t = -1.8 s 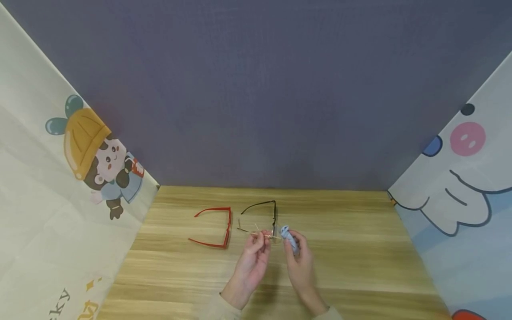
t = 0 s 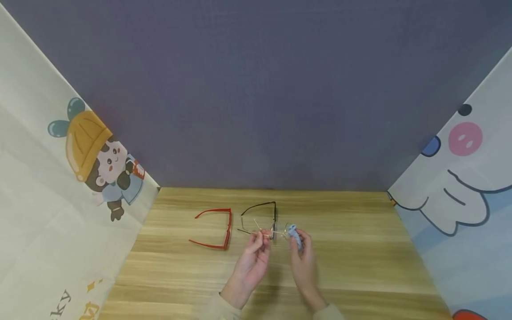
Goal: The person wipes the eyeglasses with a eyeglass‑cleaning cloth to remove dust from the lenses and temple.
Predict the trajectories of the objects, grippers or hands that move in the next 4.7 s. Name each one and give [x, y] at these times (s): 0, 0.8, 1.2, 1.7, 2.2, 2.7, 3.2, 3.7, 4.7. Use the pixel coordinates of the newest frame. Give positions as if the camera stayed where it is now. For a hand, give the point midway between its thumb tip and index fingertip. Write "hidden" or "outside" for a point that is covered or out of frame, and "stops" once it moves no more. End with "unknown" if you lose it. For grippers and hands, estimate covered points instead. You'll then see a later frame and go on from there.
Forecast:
gold wire-frame eyeglasses: [275, 233] [275, 231] [276, 231] [276, 232] [276, 232] [275, 232] [272, 242] [275, 247] [275, 237]
light blue cleaning cloth: [294, 235] [290, 234] [294, 233] [296, 233] [290, 234] [291, 235] [290, 236] [282, 238] [271, 240]
left hand: [264, 233] [264, 232] [265, 232] [265, 233] [265, 234] [263, 236] [274, 247] stops
right hand: [295, 236] [292, 236] [294, 234] [298, 233] [291, 236] [291, 237] [292, 237] [288, 241] [281, 245]

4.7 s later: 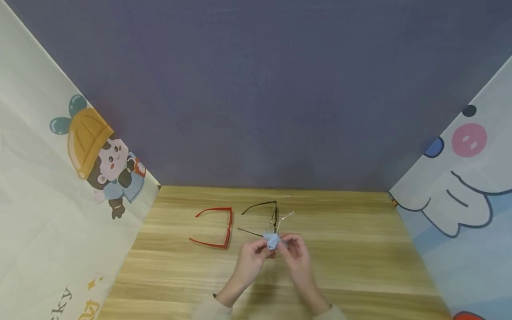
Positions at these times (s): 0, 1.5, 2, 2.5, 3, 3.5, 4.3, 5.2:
light blue cleaning cloth: [272, 240] [285, 226] [293, 223] [279, 234] [276, 234] [292, 223] [278, 234] [293, 222]
right hand: [282, 245] [294, 229] [301, 225] [287, 235] [281, 239] [298, 225] [284, 239] [299, 224]

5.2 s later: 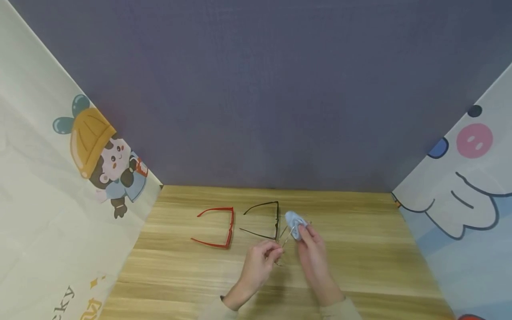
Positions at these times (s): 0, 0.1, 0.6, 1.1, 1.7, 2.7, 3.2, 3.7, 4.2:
light blue cleaning cloth: [295, 223] [297, 223] [296, 226] [297, 230] [294, 229] [284, 231] [288, 231] [303, 220] [301, 222]
right hand: [301, 225] [303, 225] [303, 229] [299, 234] [299, 230] [291, 231] [290, 234] [304, 222] [302, 224]

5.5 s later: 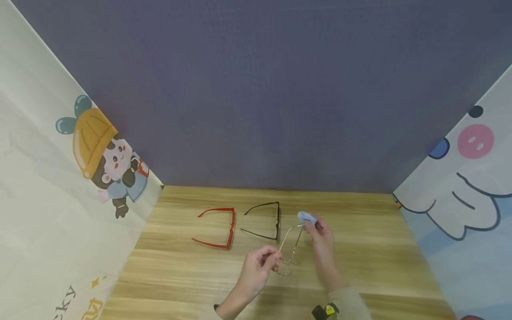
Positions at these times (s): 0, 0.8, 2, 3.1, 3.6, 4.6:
gold wire-frame eyeglasses: [286, 251] [282, 249] [286, 250] [290, 234] [296, 227] [305, 230]
light blue cleaning cloth: [307, 219] [287, 235] [309, 217] [321, 231] [338, 241] [355, 250]
left hand: [285, 260] [286, 258] [284, 259] [295, 247] [305, 241] [314, 254]
right hand: [310, 219] [289, 237] [311, 219] [323, 232] [340, 242] [359, 251]

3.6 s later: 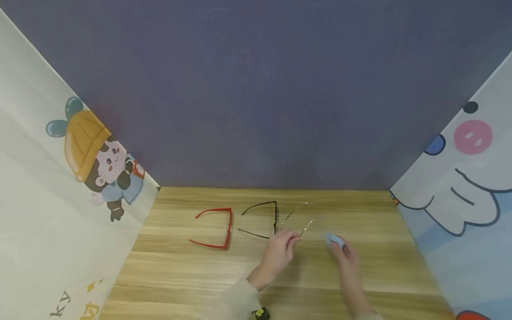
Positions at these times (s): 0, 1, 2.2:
gold wire-frame eyeglasses: [293, 227] [302, 230] [303, 230]
light blue cleaning cloth: [335, 240] [353, 249] [355, 257]
left hand: [302, 241] [312, 253] [307, 254]
right hand: [338, 241] [356, 249] [360, 257]

